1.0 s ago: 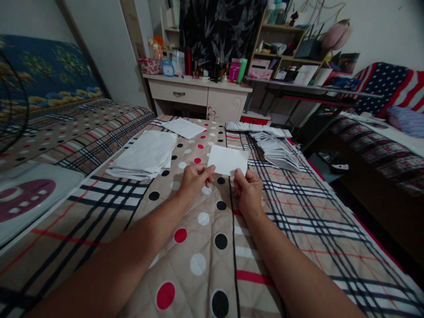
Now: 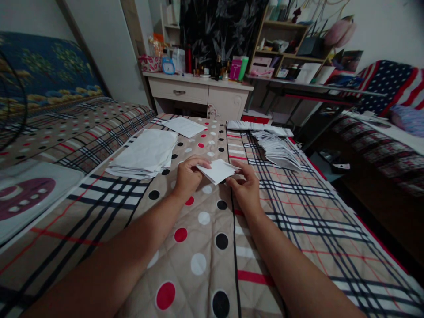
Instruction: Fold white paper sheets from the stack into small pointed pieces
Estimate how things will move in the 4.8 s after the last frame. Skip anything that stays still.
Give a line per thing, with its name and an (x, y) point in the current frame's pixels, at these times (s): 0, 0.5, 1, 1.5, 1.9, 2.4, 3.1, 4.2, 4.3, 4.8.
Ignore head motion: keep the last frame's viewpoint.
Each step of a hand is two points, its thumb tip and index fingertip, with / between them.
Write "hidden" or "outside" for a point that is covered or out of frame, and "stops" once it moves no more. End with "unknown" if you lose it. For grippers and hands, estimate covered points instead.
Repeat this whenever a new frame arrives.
folded white paper sheet: (218, 170) (217, 169) (222, 163) (229, 165) (221, 170) (227, 175) (217, 178) stops
left hand: (204, 170)/(210, 169) (203, 169)/(208, 163) (204, 169)/(211, 163) (224, 180)/(223, 164) (208, 167)/(202, 150) (204, 173)/(218, 174) (216, 197)/(219, 197) (212, 198)/(218, 201) (211, 196)/(217, 199) (211, 189)/(203, 196)
right hand: (228, 177)/(232, 162) (236, 174)/(236, 168) (236, 169)/(230, 166) (230, 175)/(231, 166) (240, 182)/(232, 172) (247, 180)/(240, 172) (231, 181)/(227, 176) (229, 193)/(229, 185) stops

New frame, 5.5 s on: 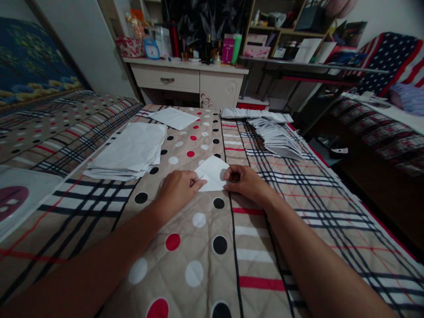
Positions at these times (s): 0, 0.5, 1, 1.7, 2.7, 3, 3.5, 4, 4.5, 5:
left hand: (205, 181)/(197, 187) (205, 180)/(197, 186) (204, 181)/(195, 184) (216, 185)/(209, 182) (192, 192)/(205, 189) (201, 192)/(205, 188) (192, 176)/(199, 177) (206, 188)/(208, 179) (205, 187)/(209, 185) (206, 186)/(209, 188)
right hand: (226, 188)/(226, 181) (226, 188)/(225, 180) (226, 187)/(225, 180) (227, 187)/(225, 180) (228, 186)/(225, 181) (226, 175)/(228, 167) (230, 174)/(231, 166) (238, 173)/(226, 166) (227, 186)/(215, 187) (218, 173)/(222, 173)

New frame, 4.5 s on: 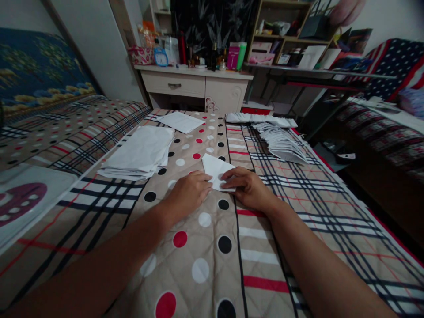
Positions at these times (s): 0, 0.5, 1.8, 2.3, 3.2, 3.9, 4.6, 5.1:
folded white paper sheet: (217, 172) (216, 169) (214, 168) (214, 168) (224, 168) (220, 169) (216, 156) (212, 161)
left hand: (210, 188)/(214, 187) (211, 188)/(214, 189) (213, 185)/(218, 183) (217, 181)/(215, 181) (210, 179)/(212, 183) (216, 183)/(220, 178) (220, 175)/(211, 167) (224, 174)/(218, 175)
right hand: (232, 188)/(220, 189) (223, 176)/(227, 176) (223, 170)/(225, 172) (222, 171)/(225, 172) (203, 180)/(210, 157) (237, 165)/(240, 158) (228, 167)/(231, 156) (219, 171)/(222, 177)

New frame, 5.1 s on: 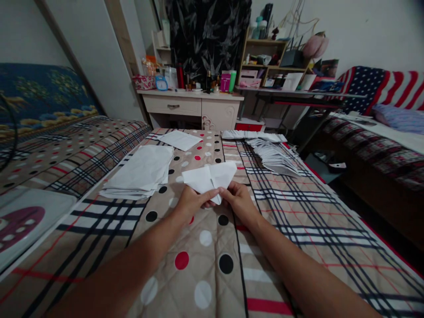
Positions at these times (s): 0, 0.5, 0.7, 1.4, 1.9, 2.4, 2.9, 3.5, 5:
folded white paper sheet: (211, 178) (206, 175) (207, 175) (202, 194) (206, 191) (205, 197) (211, 196) stops
left hand: (222, 191)/(216, 191) (212, 183)/(206, 184) (204, 178)/(200, 185) (210, 186)/(204, 182) (217, 188)/(213, 185) (206, 198)/(202, 198) (209, 203)/(209, 181) (207, 196)/(204, 182) (207, 196)/(210, 184)
right hand: (217, 188)/(220, 193) (213, 188)/(219, 202) (216, 188)/(223, 201) (217, 202)/(228, 210) (223, 182)/(225, 197) (214, 193)/(221, 198) (219, 195)/(224, 193) (213, 197)/(217, 180) (222, 190)/(220, 181)

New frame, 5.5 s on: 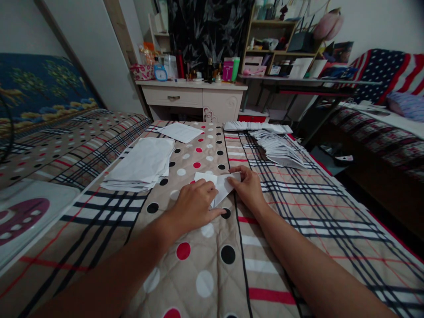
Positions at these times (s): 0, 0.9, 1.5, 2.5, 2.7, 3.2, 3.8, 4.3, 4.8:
folded white paper sheet: (219, 186) (216, 171) (221, 178) (222, 171) (223, 173) (223, 186) (220, 187) stops
left hand: (223, 211)/(217, 197) (209, 178)/(207, 176) (213, 182)/(211, 183) (196, 176)/(207, 173) (203, 181)/(211, 178) (226, 207)/(221, 202) (209, 182)/(218, 166) (208, 183)/(210, 179) (206, 183)/(213, 187)
right hand: (230, 179)/(228, 172) (228, 174)/(228, 167) (230, 173)/(231, 168) (254, 167)/(229, 169) (250, 165)/(230, 171) (229, 187)/(227, 179) (228, 186)/(225, 180) (230, 185)/(227, 181) (232, 186)/(225, 189)

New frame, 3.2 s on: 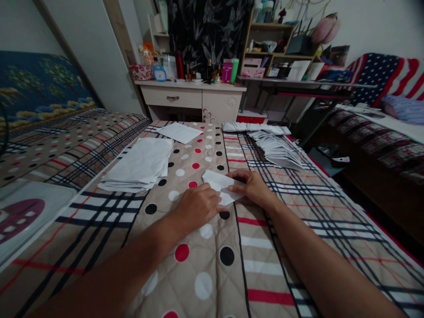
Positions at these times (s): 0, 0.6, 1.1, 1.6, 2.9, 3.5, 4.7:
folded white paper sheet: (222, 187) (219, 188) (219, 189) (219, 191) (219, 185) (215, 176) (214, 180)
left hand: (225, 208)/(221, 203) (208, 183)/(217, 166) (207, 184)/(209, 180) (205, 184)/(212, 188) (215, 184)/(207, 171) (212, 173)/(205, 170) (209, 175)/(206, 172)
right hand: (228, 188)/(226, 180) (227, 187)/(224, 180) (229, 186)/(227, 182) (231, 187)/(224, 190) (226, 186)/(235, 165) (227, 182)/(229, 172) (230, 181)/(227, 178)

